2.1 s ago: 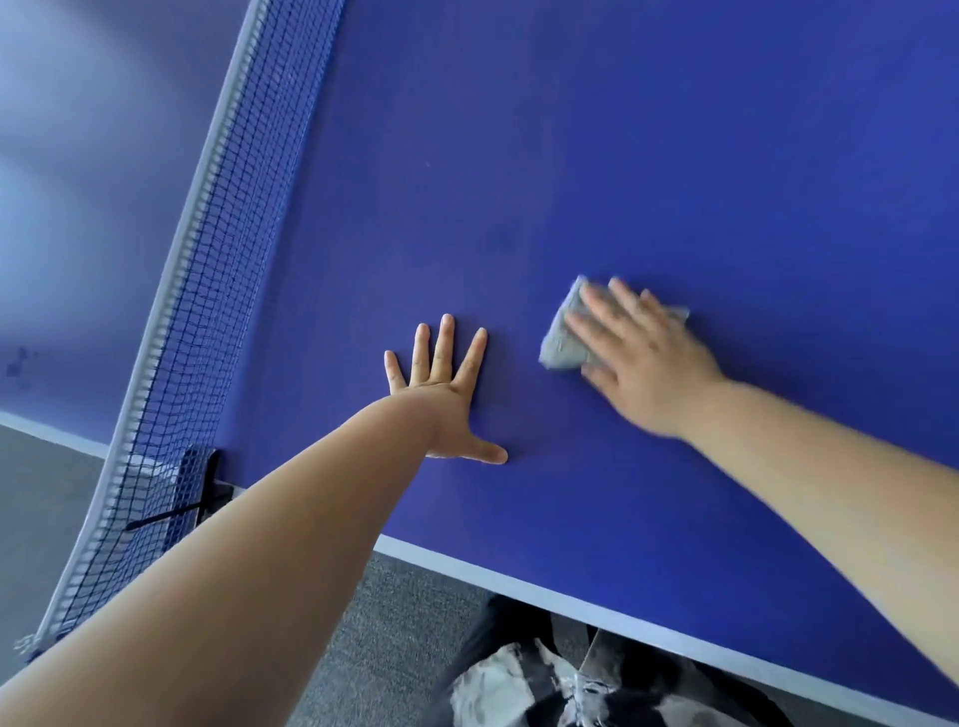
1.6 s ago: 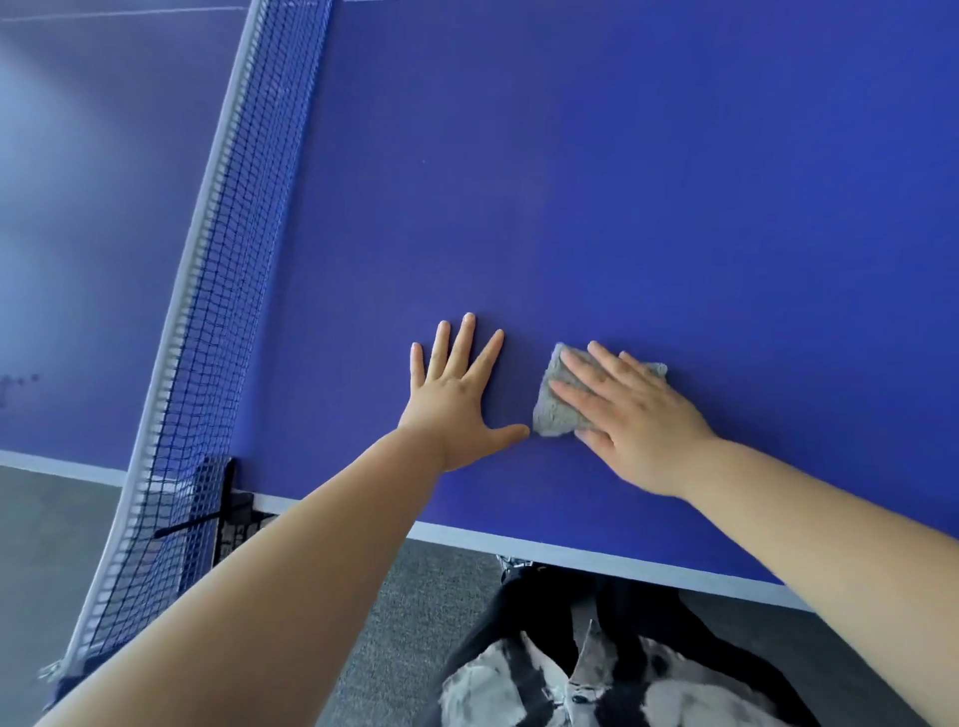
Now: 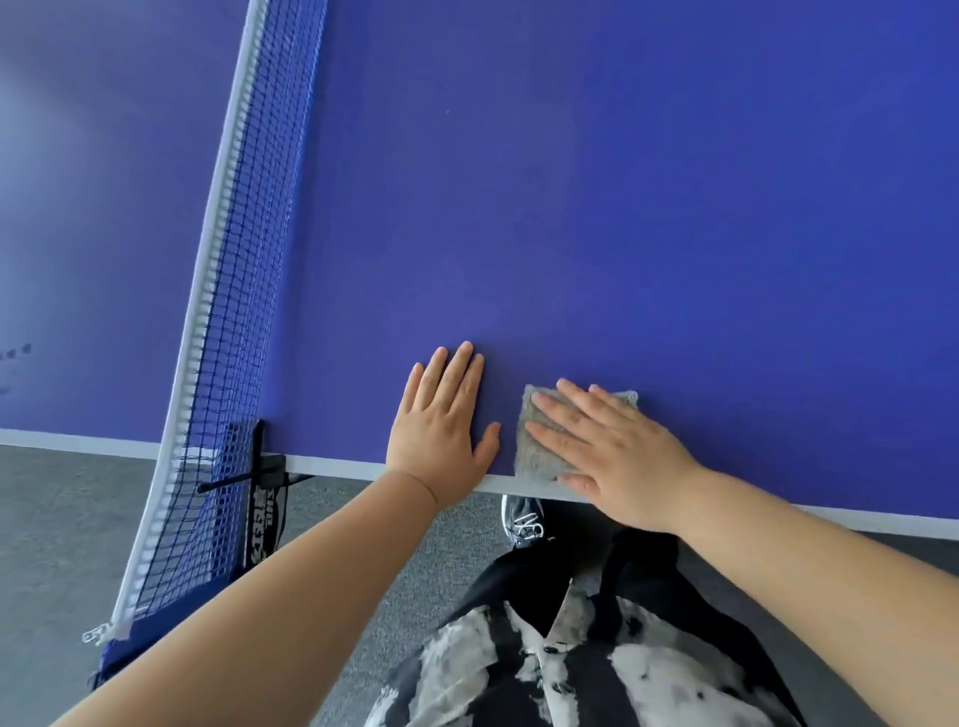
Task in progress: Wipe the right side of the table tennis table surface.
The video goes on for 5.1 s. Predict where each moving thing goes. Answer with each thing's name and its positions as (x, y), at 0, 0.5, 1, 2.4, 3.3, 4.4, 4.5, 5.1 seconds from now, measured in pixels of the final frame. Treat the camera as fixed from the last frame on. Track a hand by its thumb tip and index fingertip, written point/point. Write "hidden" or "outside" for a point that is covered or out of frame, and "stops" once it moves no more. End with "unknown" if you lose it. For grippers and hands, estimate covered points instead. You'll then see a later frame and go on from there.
small gray cleaning cloth: (566, 432) (526, 429) (491, 458) (495, 390) (551, 144) (515, 85) (486, 162) (471, 167)
left hand: (490, 420)/(469, 357) (449, 429)/(429, 366) (419, 411)/(417, 364) (442, 240)/(427, 195) (444, 237)/(429, 191) (443, 239)/(430, 194) (443, 240)/(431, 195) (409, 110)/(390, 74)
right hand: (561, 471)/(535, 416) (526, 469)/(499, 411) (498, 491)/(465, 447) (490, 429)/(469, 379) (521, 165)/(532, 127) (492, 117)/(491, 73) (478, 197)/(456, 155) (465, 197)/(440, 164)

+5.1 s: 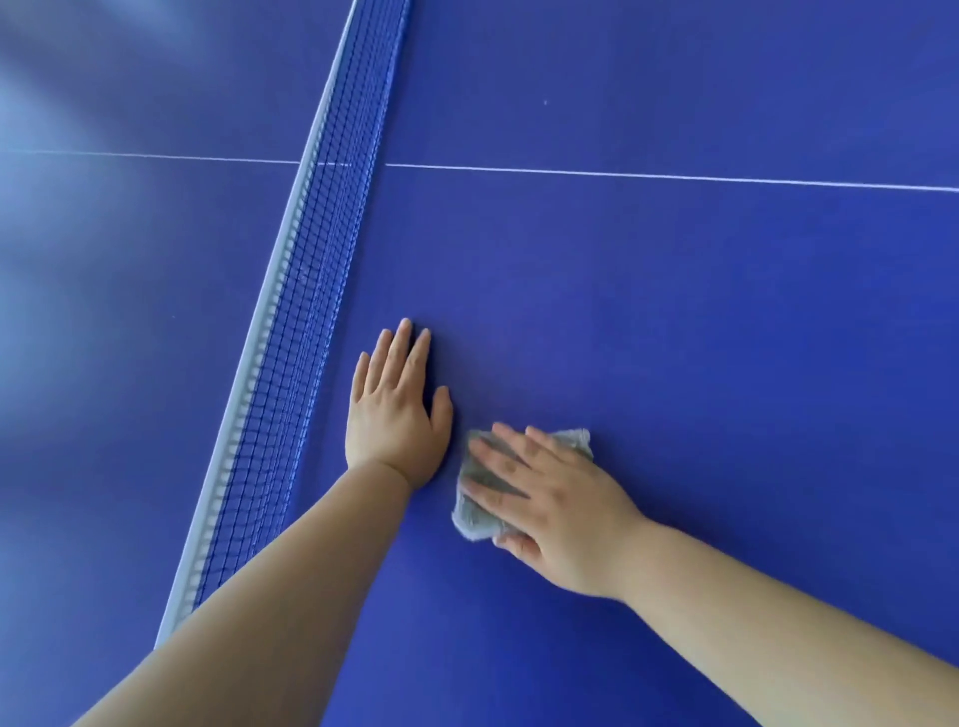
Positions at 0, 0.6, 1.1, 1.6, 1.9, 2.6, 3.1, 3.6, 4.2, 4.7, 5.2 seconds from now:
small gray cleaning cloth: (509, 480) (524, 378) (522, 355) (504, 331) (523, 190) (455, 295) (481, 368) (428, 294) (405, 170) (489, 183) (408, 218)
left hand: (438, 390)/(419, 334) (437, 391)/(421, 332) (439, 389)/(421, 331) (438, 388)/(421, 331) (438, 388)/(420, 332) (438, 389)/(418, 332) (402, 396)/(385, 335) (347, 374)/(309, 315) stops
right hand: (500, 528)/(471, 471) (517, 409)/(500, 359) (517, 394)/(501, 339) (497, 375)/(476, 318) (492, 220)/(509, 170) (453, 324)/(430, 281) (482, 399)/(458, 352) (419, 328)/(407, 278) (384, 192)/(392, 148) (468, 207)/(491, 161) (391, 241)/(399, 192)

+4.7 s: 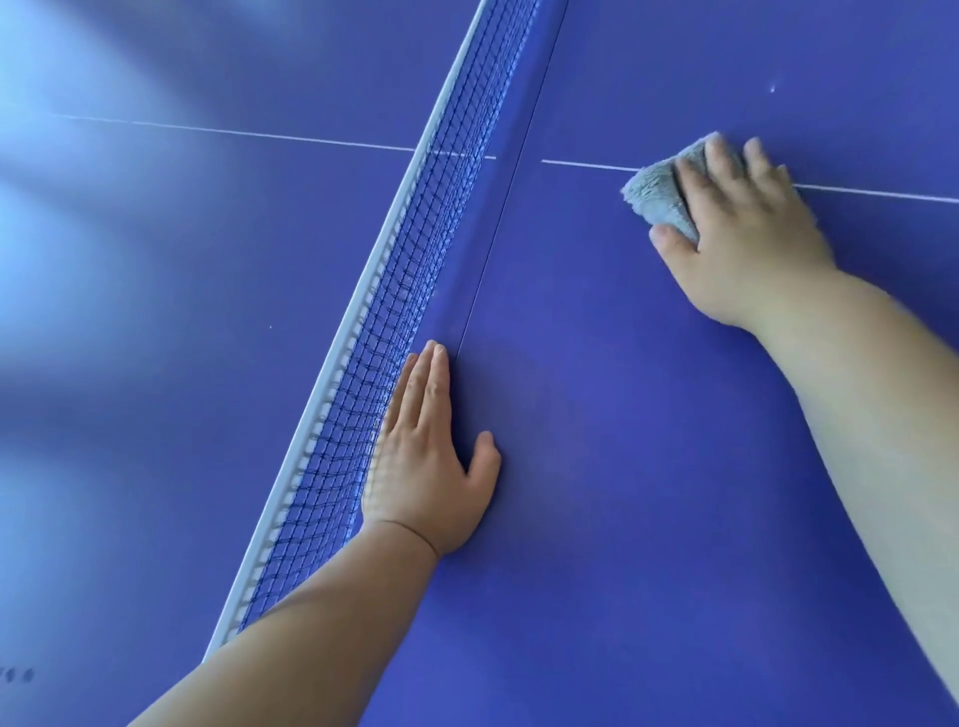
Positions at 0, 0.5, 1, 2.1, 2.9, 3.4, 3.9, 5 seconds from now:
small gray cleaning cloth: (692, 192) (573, 230) (538, 285) (610, 405) outside (528, 688) (433, 543) outside
left hand: (483, 431)/(432, 346) (486, 433)/(433, 346) (480, 545)/(434, 445) (450, 718)/(411, 593) (448, 717)/(410, 592) (452, 712)/(397, 590) (445, 711)/(366, 596) outside
right hand: (661, 222)/(693, 161) (549, 259)/(563, 196) (518, 316)/(516, 252) (580, 444)/(596, 366) outside/(532, 720) outside/(490, 658) (413, 595)/(398, 517) outside

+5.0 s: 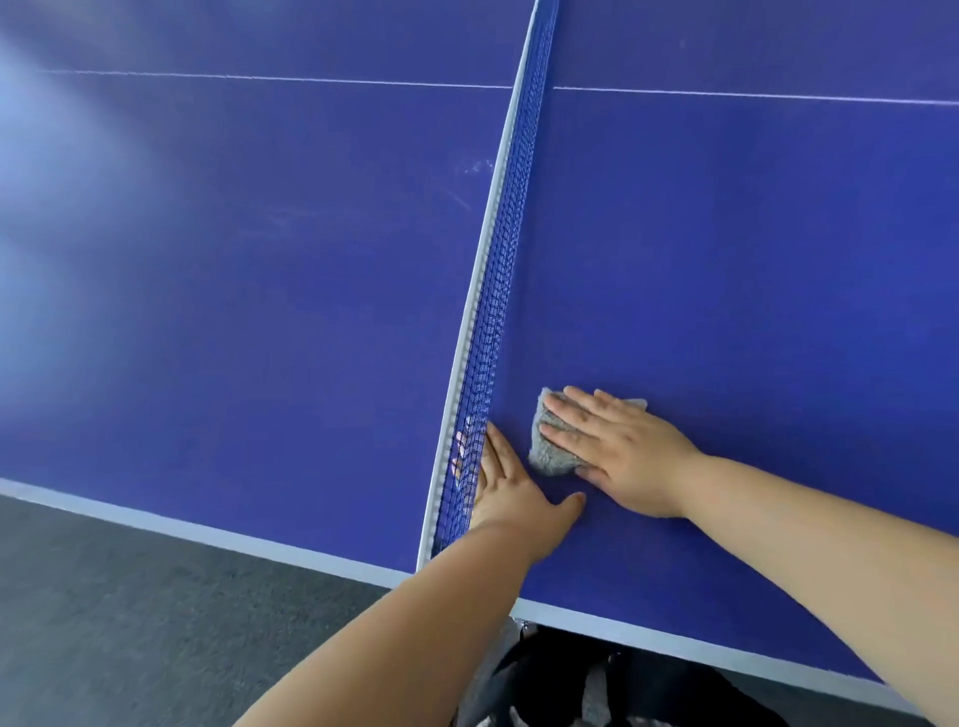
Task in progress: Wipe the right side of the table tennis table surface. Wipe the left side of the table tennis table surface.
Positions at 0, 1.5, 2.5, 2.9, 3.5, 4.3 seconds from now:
small gray cleaning cloth: (574, 430) (605, 521) (568, 526) (706, 613) (570, 656) (153, 683)
left hand: (579, 490)/(482, 425) (566, 678)/(520, 600) (531, 726)/(506, 670) outside outside outside
right hand: (576, 463)/(545, 419) (594, 578)/(578, 497) (565, 569)/(543, 498) (719, 659)/(684, 567) (609, 675)/(596, 652) (170, 706)/(180, 666)

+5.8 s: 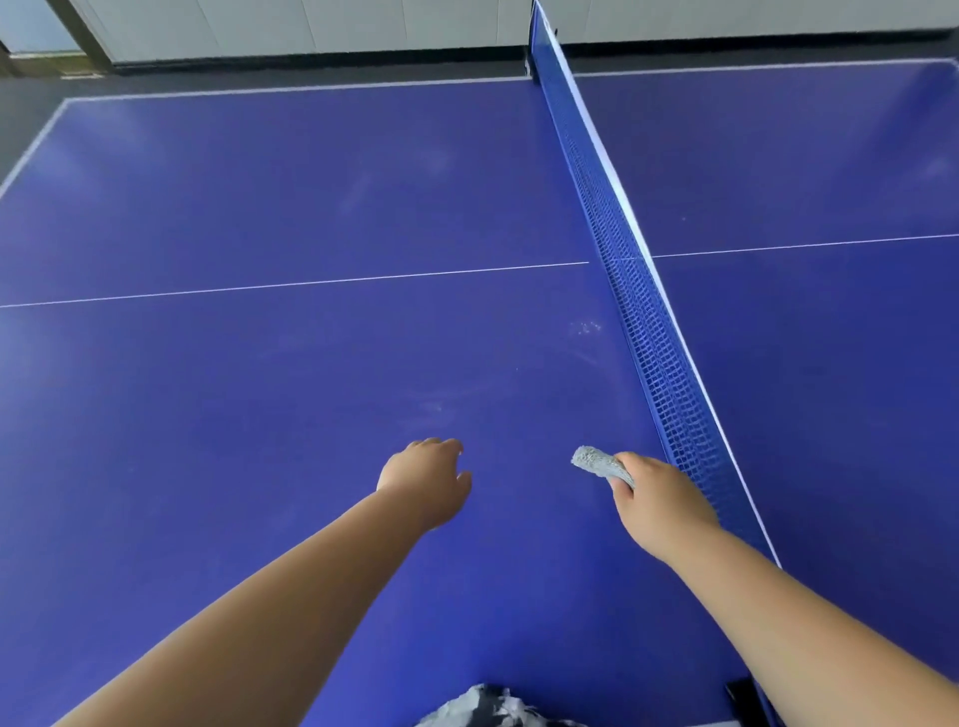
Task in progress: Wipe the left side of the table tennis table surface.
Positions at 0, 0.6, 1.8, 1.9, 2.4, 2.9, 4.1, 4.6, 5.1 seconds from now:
small gray cleaning cloth: (602, 465) (624, 382) (566, 299) (546, 359) (559, 318) (598, 284) (594, 316) (603, 328) (594, 348)
left hand: (464, 464)/(457, 444) (499, 390)/(475, 357) stops
right hand: (619, 474)/(619, 476) (600, 401)/(640, 376) (550, 318)/(556, 288) (545, 384)/(531, 350) (553, 336)/(549, 309) (593, 268)/(597, 256) (586, 331)/(595, 302) (595, 345)/(607, 317) (585, 363)/(598, 334)

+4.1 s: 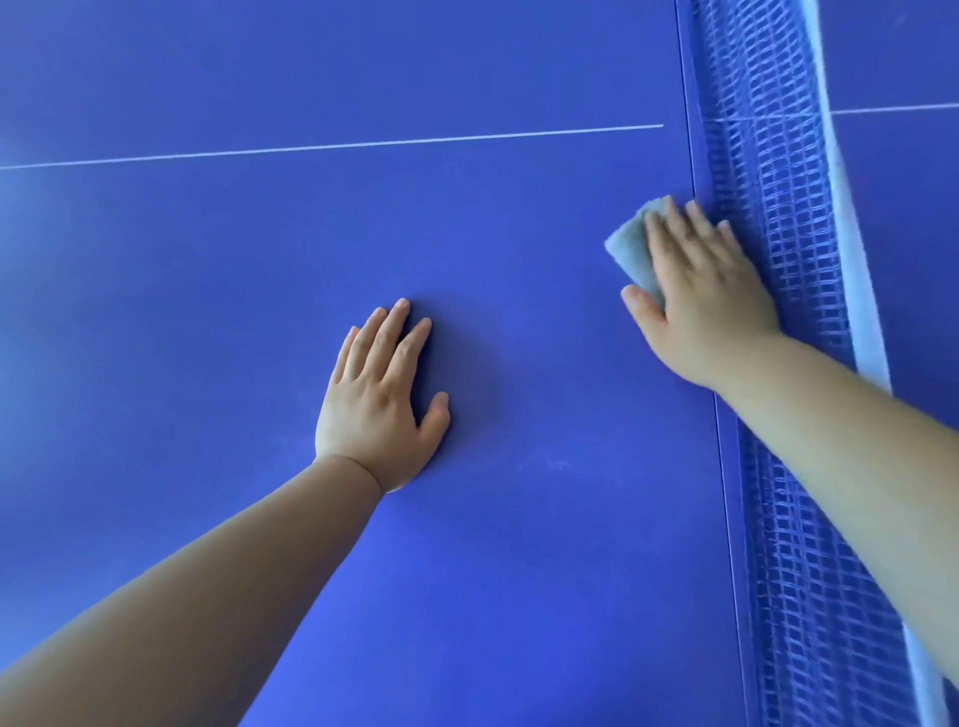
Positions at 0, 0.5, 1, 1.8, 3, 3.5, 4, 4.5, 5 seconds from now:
small gray cleaning cloth: (653, 252) (666, 281) (641, 322) (624, 571) (693, 662) outside outside outside outside
left hand: (437, 389)/(416, 321) (437, 388)/(416, 320) (439, 392)/(417, 323) (441, 393)/(415, 322) (470, 700)/(459, 604) (470, 716)/(461, 607) (456, 718)/(451, 621) outside/(421, 632) outside/(352, 647)
right hand: (632, 284)/(662, 219) (642, 318)/(679, 254) (617, 354)/(653, 291) (624, 602)/(588, 540) (690, 703)/(690, 613) outside outside outside outside

